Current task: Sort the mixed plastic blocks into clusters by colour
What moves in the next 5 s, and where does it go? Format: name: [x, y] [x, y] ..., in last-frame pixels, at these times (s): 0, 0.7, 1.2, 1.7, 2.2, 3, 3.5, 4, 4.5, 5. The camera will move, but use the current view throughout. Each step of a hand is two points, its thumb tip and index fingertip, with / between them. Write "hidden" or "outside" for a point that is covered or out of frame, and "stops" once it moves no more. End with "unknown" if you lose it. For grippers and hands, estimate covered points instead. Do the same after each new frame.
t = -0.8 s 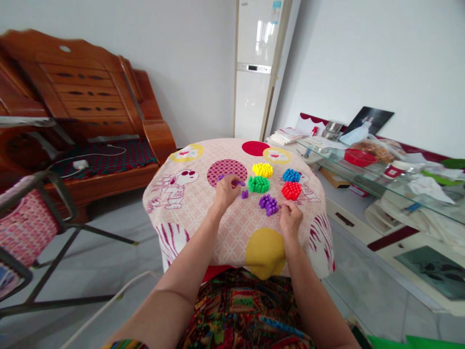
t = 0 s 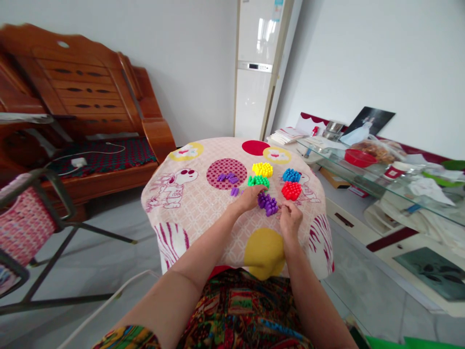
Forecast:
purple plastic block: [222, 178] [221, 179] [261, 202] [263, 204] hidden hidden hidden hidden hidden hidden
purple plastic block: [234, 180] [234, 180] [234, 180] [234, 180] [234, 180] [244, 189] [257, 201] [258, 201] hidden hidden
purple plastic block: [235, 192] [235, 192] [235, 192] [235, 192] [235, 192] [235, 192] [235, 192] [234, 191] [239, 195] [257, 207]
left hand: [255, 197]/[268, 191] [220, 181]/[225, 178] [261, 206]/[261, 208] [262, 215]/[264, 207] [235, 181]/[236, 178] [245, 195]/[247, 189] [253, 205]/[257, 200] [234, 194]/[235, 189] [238, 200]/[242, 192] [260, 215]/[258, 206]

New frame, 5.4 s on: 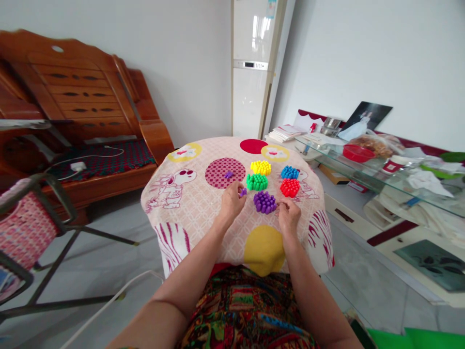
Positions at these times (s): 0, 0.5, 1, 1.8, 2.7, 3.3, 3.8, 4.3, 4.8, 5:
purple plastic block: [242, 193] [248, 201] [246, 207] [253, 201] [254, 202] hidden hidden hidden hidden hidden
purple plastic block: [229, 175] [229, 175] [229, 175] [229, 175] [232, 182] [254, 203] [253, 204] hidden hidden hidden
left hand: [243, 197]/[244, 190] [239, 200]/[250, 194] [242, 209]/[246, 207] [254, 207]/[252, 202] [230, 184]/[235, 183] [255, 212]/[255, 205] [257, 214]/[255, 198] [250, 215]/[250, 197] [257, 219]/[257, 193] [269, 219]/[274, 196]
right hand: [282, 205]/[277, 202] [282, 205]/[277, 202] [282, 205]/[277, 201] [281, 205]/[277, 202] [282, 205]/[277, 202] [281, 205]/[277, 201] [281, 205]/[277, 202] [281, 206]/[277, 203] [285, 204]/[281, 200] [302, 186]/[304, 185]

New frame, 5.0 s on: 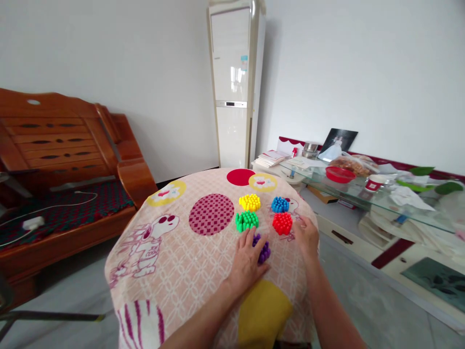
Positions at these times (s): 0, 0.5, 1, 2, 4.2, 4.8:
bunch of purple blocks: [261, 249] [217, 212] [207, 197] stops
bunch of green blocks: [246, 221] [230, 214] [198, 239] stops
bunch of red blocks: [282, 224] [246, 234] [212, 255] stops
bunch of yellow blocks: [250, 203] [250, 203] [247, 200] [212, 215] [201, 215] [201, 215]
bunch of blue blocks: [280, 205] [280, 205] [280, 205] [280, 205] [212, 213] [218, 216]
left hand: [266, 267]/[268, 237] [218, 219]/[214, 206] [203, 193]/[198, 189] [202, 204]/[199, 200] [192, 198]/[197, 197] [192, 201]/[194, 198]
right hand: [295, 222]/[297, 217] [240, 214]/[241, 209] [232, 205]/[228, 201] [214, 194]/[212, 185] [223, 208]/[222, 203] [227, 195]/[226, 193]

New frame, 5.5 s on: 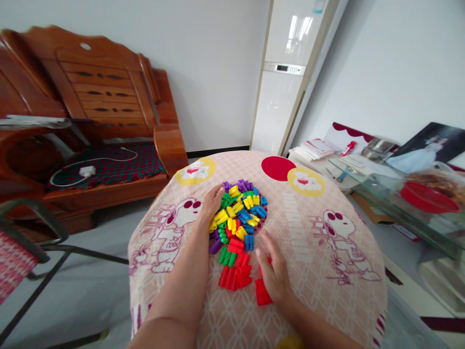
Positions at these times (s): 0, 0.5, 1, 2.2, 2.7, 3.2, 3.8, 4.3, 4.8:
blue plastic block: hidden [258, 200] [277, 202] [326, 204] stops
blue plastic block: hidden hidden hidden hidden hidden [256, 213] [340, 207] [332, 206] [332, 206]
right hand: [259, 251]/[259, 233] [256, 209]/[252, 204] [280, 209]/[274, 198] [327, 207]/[324, 203] [276, 208]/[271, 200] [260, 213]/[255, 213] [343, 208]/[339, 202] [335, 204]/[330, 200] [333, 197]/[329, 190]

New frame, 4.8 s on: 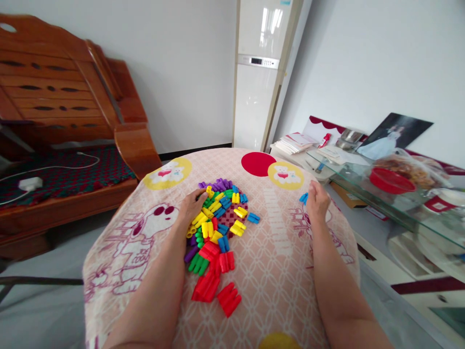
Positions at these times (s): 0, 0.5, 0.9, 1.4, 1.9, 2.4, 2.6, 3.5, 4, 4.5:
blue plastic block: hidden hidden [242, 202] [272, 207] [299, 197] [312, 206] [310, 205] stops
blue plastic block: [254, 218] [254, 218] [254, 218] [254, 218] [254, 218] [254, 218] [254, 218] [258, 220] [286, 196] [304, 197]
left hand: [206, 193]/[207, 190] [214, 197]/[216, 193] [220, 201]/[223, 197] [216, 198]/[217, 196] stops
right hand: [310, 188]/[307, 182] [239, 211]/[232, 198] [241, 215]/[234, 205] [276, 212]/[267, 206] [302, 198]/[300, 191] [316, 199]/[310, 201] [315, 199]/[309, 201] [260, 224]/[263, 221] [289, 201]/[292, 198] [307, 198]/[305, 197]

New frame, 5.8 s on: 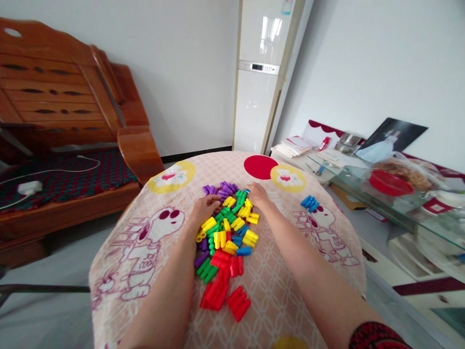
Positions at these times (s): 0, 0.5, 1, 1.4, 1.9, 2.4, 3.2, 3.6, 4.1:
blue plastic block: [247, 190] [274, 195] [303, 199] [304, 198] hidden hidden hidden hidden hidden
blue plastic block: hidden [254, 204] [254, 204] [254, 204] [285, 202] [304, 203] [306, 206] stops
blue plastic block: hidden hidden hidden hidden hidden [242, 230] [236, 230] [236, 230] [251, 218]

